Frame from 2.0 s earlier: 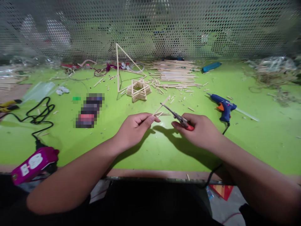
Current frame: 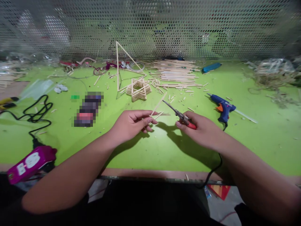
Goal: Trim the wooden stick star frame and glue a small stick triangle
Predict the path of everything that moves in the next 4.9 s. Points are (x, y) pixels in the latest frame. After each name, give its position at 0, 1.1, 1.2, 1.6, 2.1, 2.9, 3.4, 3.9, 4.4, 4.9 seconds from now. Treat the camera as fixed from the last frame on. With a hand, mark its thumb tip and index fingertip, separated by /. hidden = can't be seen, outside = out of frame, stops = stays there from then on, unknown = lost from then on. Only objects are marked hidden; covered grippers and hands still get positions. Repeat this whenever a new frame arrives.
red-handled shears: (184, 119) (183, 119) (183, 119) (185, 116) (183, 119) (183, 119) (181, 120) (186, 116) (180, 122) (178, 121)
thin wooden stick: (157, 107) (158, 113) (158, 113) (154, 115) (154, 114) (153, 118) (153, 116) (151, 115) (153, 119) (151, 119)
left hand: (158, 119)/(157, 113) (158, 123)/(157, 117) (158, 123)/(157, 117) (159, 121)/(157, 118) (159, 120)/(156, 118) (159, 121)/(156, 118) (159, 120)/(156, 118) (159, 119)/(155, 116) (160, 122)/(157, 120) (160, 120)/(156, 118)
right hand: (175, 123)/(183, 126) (178, 123)/(190, 130) (178, 124)/(190, 130) (178, 119)/(190, 127) (176, 125)/(185, 127) (178, 122)/(190, 131) (177, 126)/(184, 128) (179, 120)/(189, 126) (175, 126)/(185, 132) (173, 127)/(183, 128)

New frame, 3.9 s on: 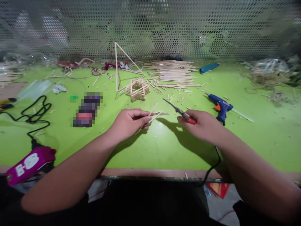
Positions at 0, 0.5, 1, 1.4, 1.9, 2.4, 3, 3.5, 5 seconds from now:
red-handled shears: (184, 116) (178, 121) (176, 120) (178, 120) (177, 121) (179, 118) (178, 121) (177, 118) (176, 121)
left hand: (158, 118)/(154, 115) (159, 121)/(156, 119) (158, 119)/(154, 117) (159, 120)/(155, 119) (159, 119)/(155, 117) (155, 114)/(155, 114) (154, 117)/(156, 121) (151, 113)/(154, 118) (154, 116)/(155, 122)
right hand: (177, 119)/(188, 125) (174, 125)/(184, 131) (171, 126)/(181, 127) (173, 123)/(185, 130) (171, 127)/(180, 129) (172, 123)/(182, 126) (171, 125)/(183, 130) (171, 123)/(182, 125) (168, 125)/(181, 128)

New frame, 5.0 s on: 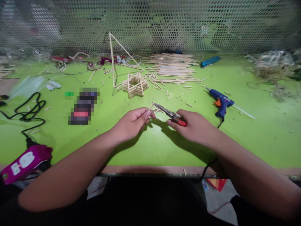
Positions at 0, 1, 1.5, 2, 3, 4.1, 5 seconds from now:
red-handled shears: (175, 117) (175, 117) (176, 117) (174, 116) (175, 115) (172, 106) (172, 106)
thin wooden stick: (149, 111) (148, 111) (149, 111) (148, 110) (148, 110) (156, 119) (170, 103)
left hand: (152, 112)/(153, 119) (151, 111)/(154, 118) (152, 111)/(154, 118) (153, 111)/(155, 117) (150, 109)/(154, 115) (156, 120)/(155, 119) (136, 99)/(133, 95)
right hand: (167, 122)/(180, 125) (167, 122)/(180, 124) (169, 119)/(181, 127) (168, 122)/(179, 123) (170, 117)/(181, 126) (165, 121)/(160, 121) (177, 102)/(173, 103)

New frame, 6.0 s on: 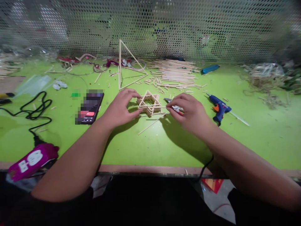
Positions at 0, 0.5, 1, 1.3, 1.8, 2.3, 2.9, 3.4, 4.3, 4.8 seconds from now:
red-handled shears: (178, 110) hidden hidden hidden hidden (182, 113) (188, 107) (181, 118) (178, 119) (176, 121)
thin wooden stick: (162, 107) (148, 107) (150, 106) (149, 106) (155, 114) (151, 113) (148, 108) (150, 110) stops
left hand: (142, 111)/(142, 99) (144, 111)/(141, 106) (142, 109)/(141, 107) (142, 108)/(141, 107) (153, 116)/(154, 115) (155, 113)/(152, 111) (151, 110)/(149, 107) (154, 112)/(150, 110) stops
right hand: (169, 107)/(166, 109) (157, 107)/(154, 109) (159, 107)/(159, 105) (159, 107)/(158, 108) (164, 113)/(157, 113) (187, 121)/(189, 120) (187, 117)/(190, 123) (181, 126)/(175, 126) (178, 126)/(178, 119) (174, 126)/(180, 129)

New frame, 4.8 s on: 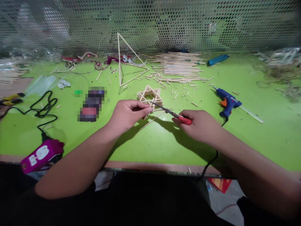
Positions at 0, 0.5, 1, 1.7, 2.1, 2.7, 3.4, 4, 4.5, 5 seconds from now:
red-handled shears: (178, 117) (187, 103) (186, 104) (189, 103) (196, 100) (197, 101) (186, 111) (187, 112) (187, 109) (183, 111)
thin wooden stick: (150, 107) (142, 102) (127, 103) stops
thin wooden stick: (151, 121) (151, 121) (151, 121) (152, 119) (149, 105) (161, 132) (149, 108) (153, 110) stops
left hand: (154, 110)/(150, 107) (146, 99)/(144, 98) (128, 103)/(127, 102) (145, 120)/(148, 119) (150, 109)/(150, 104) (165, 138)/(168, 135) (157, 110)/(153, 106) (157, 113)/(154, 110) stops
right hand: (176, 122)/(183, 126) (182, 110)/(190, 112) (182, 110)/(191, 111) (183, 108)/(193, 111) (187, 107)/(192, 109) (188, 107)/(193, 110) (182, 118)/(189, 117) (178, 113)/(190, 120) (179, 110)/(193, 120) (178, 117)/(188, 118)

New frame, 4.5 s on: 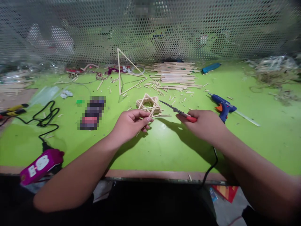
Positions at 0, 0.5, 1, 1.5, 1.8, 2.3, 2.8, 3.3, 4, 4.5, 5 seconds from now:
red-handled shears: (185, 115) (181, 117) (181, 118) (182, 119) (183, 116) (181, 119) (181, 120) (184, 116) (182, 120) stops
thin wooden stick: (151, 116) (150, 117) (150, 117) (152, 118) (151, 117) (150, 119) (150, 123) (148, 123) (151, 123) (151, 123) (151, 126)
left hand: (155, 120)/(152, 116) (155, 119)/(151, 116) (157, 120)/(152, 117) (158, 121)/(153, 118) (157, 120)/(152, 117) (157, 120)/(152, 116) (159, 122)/(153, 119) (155, 120)/(151, 118) (158, 121)/(153, 119) (158, 121)/(154, 120) (159, 122)/(155, 122)
right hand: (177, 116)/(191, 126) (176, 123)/(186, 124) (175, 124)/(185, 125) (174, 123)/(188, 128) (175, 118)/(189, 127) (175, 125)/(185, 126) (174, 121)/(187, 129) (177, 121)/(188, 125) (176, 125)/(186, 127) (175, 125)/(187, 128) (178, 125)/(187, 130)

